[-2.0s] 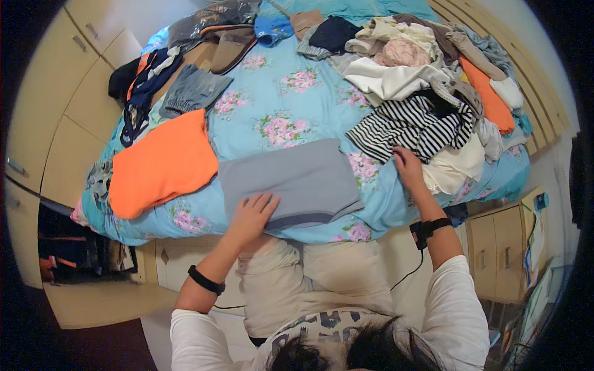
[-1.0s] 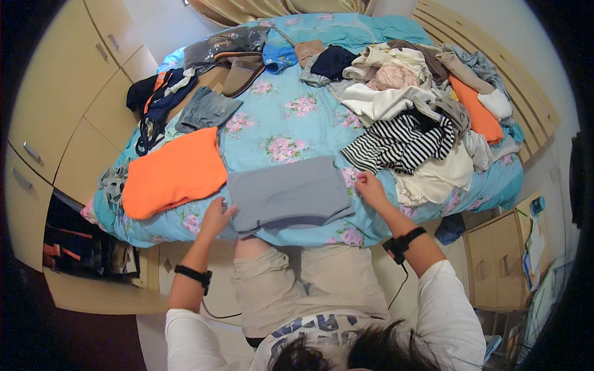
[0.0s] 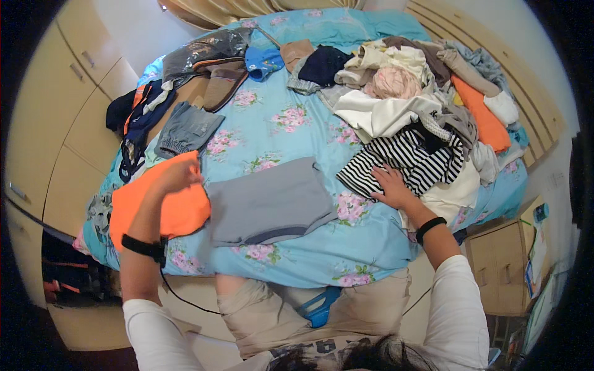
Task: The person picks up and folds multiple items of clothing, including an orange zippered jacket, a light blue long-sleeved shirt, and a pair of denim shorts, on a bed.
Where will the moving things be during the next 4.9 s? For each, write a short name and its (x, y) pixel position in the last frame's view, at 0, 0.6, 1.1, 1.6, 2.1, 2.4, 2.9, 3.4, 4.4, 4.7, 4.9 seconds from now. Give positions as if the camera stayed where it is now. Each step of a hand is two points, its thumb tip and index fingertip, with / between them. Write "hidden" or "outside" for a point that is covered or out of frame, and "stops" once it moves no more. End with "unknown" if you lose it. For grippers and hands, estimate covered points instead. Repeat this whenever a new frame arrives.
light blue denim shorts: (303, 83) (303, 83) (314, 80) (206, 164) (181, 248) (202, 187) (157, 150) (258, 200) (255, 215) (254, 216) (255, 227)
navy blue garment: (325, 65) (325, 65) (326, 61) (326, 104) stops
left hand: (202, 181)/(196, 168) (303, 109)/(303, 102) (300, 84)/(297, 80) (179, 15)/(166, 10) unknown
right hand: (372, 194)/(373, 172) (367, 201)/(369, 178) (365, 198)/(367, 178) (358, 184)/(363, 163) (295, 201)/(281, 136) (362, 94)/(360, 74) (478, 58)/(472, 38) (363, 112)/(354, 107) (352, 260)/(348, 248) (345, 270)/(344, 245) (380, 244)/(377, 226)

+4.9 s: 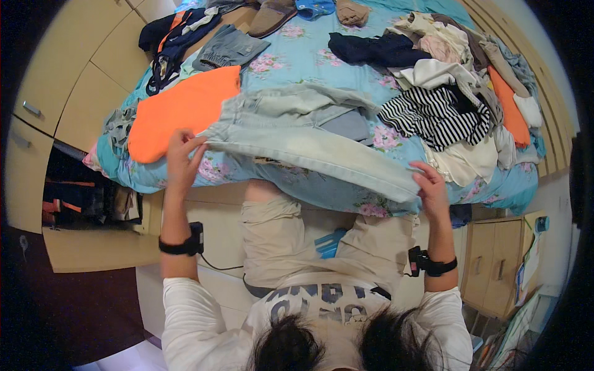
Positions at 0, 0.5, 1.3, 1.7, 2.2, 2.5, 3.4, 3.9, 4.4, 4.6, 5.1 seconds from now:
light blue denim shorts: (297, 134) (299, 172) (301, 172) (302, 173) (293, 169) (297, 168) (287, 163) (292, 147) stops
left hand: (203, 147)/(203, 139) (218, 202)/(215, 201) (221, 167)/(218, 159) (220, 156)/(217, 152) (243, 232)/(242, 209) (235, 233)/(239, 224) (199, 222)/(198, 212) (200, 161)/(205, 155) (221, 182)/(224, 180) (213, 178)/(216, 173) (212, 178)/(217, 176)
right hand: (415, 176)/(414, 159) (412, 181)/(404, 171) (371, 97)/(367, 95) (354, 79)/(359, 70) (386, 221)/(375, 193) (391, 209)/(380, 183) (438, 148)/(430, 146) (362, 94)/(369, 102) (360, 113)/(369, 117) (366, 112)/(377, 108) (367, 133)/(371, 131)

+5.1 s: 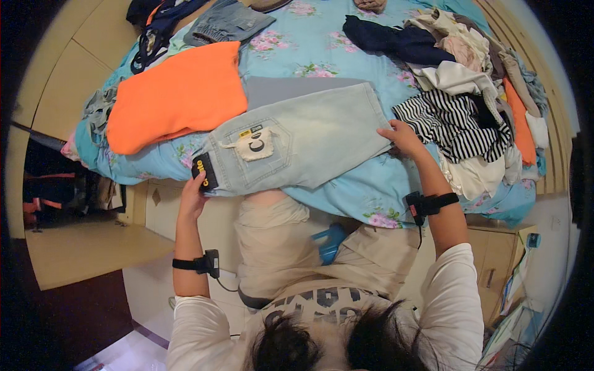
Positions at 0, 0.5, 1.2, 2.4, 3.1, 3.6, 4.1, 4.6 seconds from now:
light blue denim shorts: (295, 139) (292, 141) (319, 138) (348, 135) (312, 104) stops
left hand: (203, 172)/(208, 168) (199, 150)/(195, 147) (280, 148)/(274, 125) (307, 149)/(292, 131) (257, 105)/(243, 90) (301, 110)/(299, 85) (306, 114)/(304, 87) (282, 138)/(279, 113)
right hand: (380, 133)/(384, 129) (383, 140)/(385, 138) (378, 144)/(377, 141) (390, 126)/(380, 137) (347, 114)/(351, 107) (468, 111)/(462, 107) (485, 14)/(479, 14) (388, 16)/(395, 16)

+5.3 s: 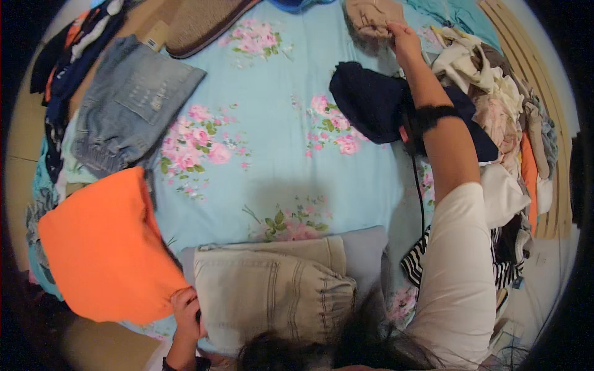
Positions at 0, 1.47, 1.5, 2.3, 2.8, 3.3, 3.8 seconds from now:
tan pants: (373, 19) hidden hidden hidden outside (255, 304) (320, 358)
left hand: (208, 311)/(202, 300) outside outside outside outside/(192, 366) (160, 302)/(162, 285) outside/(240, 361)

